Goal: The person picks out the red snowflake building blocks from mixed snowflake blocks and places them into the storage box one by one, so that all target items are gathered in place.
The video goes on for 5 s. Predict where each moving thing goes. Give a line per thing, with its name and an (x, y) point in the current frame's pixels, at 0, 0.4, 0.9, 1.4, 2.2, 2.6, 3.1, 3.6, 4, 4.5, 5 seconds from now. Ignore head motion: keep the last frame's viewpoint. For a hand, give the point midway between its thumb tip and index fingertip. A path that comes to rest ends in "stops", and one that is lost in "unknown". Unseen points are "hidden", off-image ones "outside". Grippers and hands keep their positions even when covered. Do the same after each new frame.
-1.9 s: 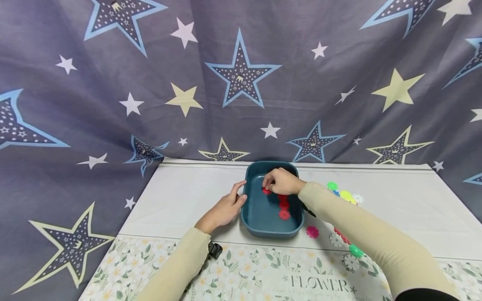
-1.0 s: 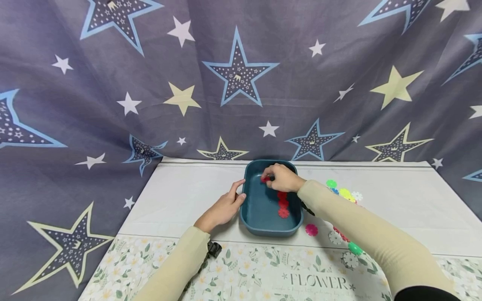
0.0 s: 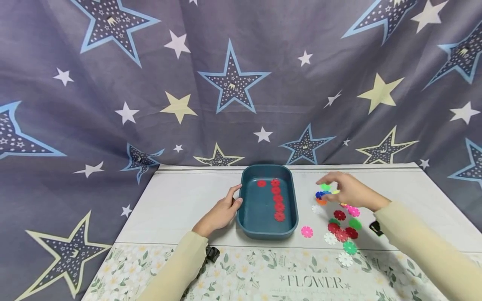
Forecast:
red snowflake block: (340, 215) (340, 215) (339, 217) (337, 215) (341, 213) (335, 215) (334, 216) (336, 215) (320, 203) (277, 192) (262, 199)
right hand: (313, 191) (333, 218) (330, 219) (327, 216) (326, 214) (325, 215) (327, 217) (327, 217) (313, 206) (271, 194) (256, 200)

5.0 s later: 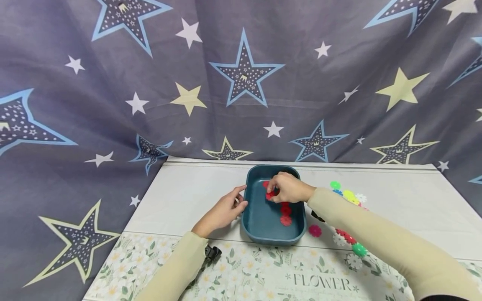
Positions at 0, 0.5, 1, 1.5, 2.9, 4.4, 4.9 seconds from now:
red snowflake block: (342, 229) (342, 229) (342, 229) (342, 229) (342, 229) (338, 219) (319, 201)
right hand: (265, 196) (263, 197) (263, 191) (266, 188) (340, 228) (329, 219) (310, 204)

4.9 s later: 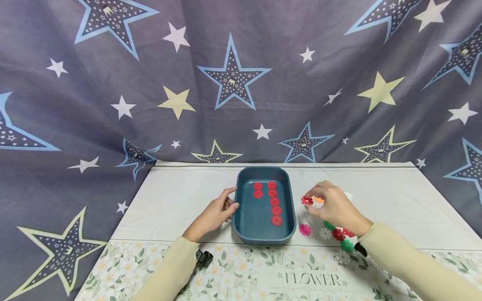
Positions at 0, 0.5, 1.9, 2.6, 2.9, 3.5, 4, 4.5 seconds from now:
red snowflake block: (307, 201) (265, 208) (259, 201) stops
right hand: (299, 203) (260, 209) (251, 203) (272, 200) (300, 198) (334, 227) (340, 230) (333, 226)

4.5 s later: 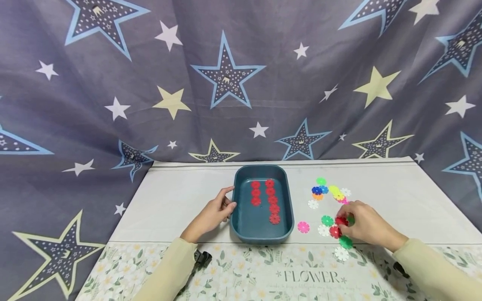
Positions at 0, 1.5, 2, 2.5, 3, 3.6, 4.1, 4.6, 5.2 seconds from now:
red snowflake block: (341, 222) (255, 209) stops
red snowflake block: (335, 232) (335, 232) (335, 232) (335, 232) (335, 232) (335, 232) (335, 232) (336, 231) (331, 216)
right hand: (331, 223) (250, 210) (249, 212) (249, 207) (265, 201) (315, 214) (325, 227) (325, 234) (322, 219)

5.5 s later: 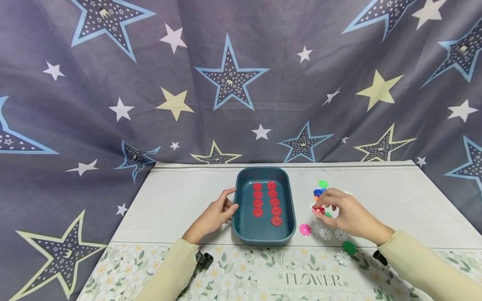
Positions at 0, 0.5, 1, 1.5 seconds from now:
red snowflake block: (319, 210) (275, 215) (259, 224) (257, 224)
right hand: (310, 214) (268, 218) (253, 230) (255, 230)

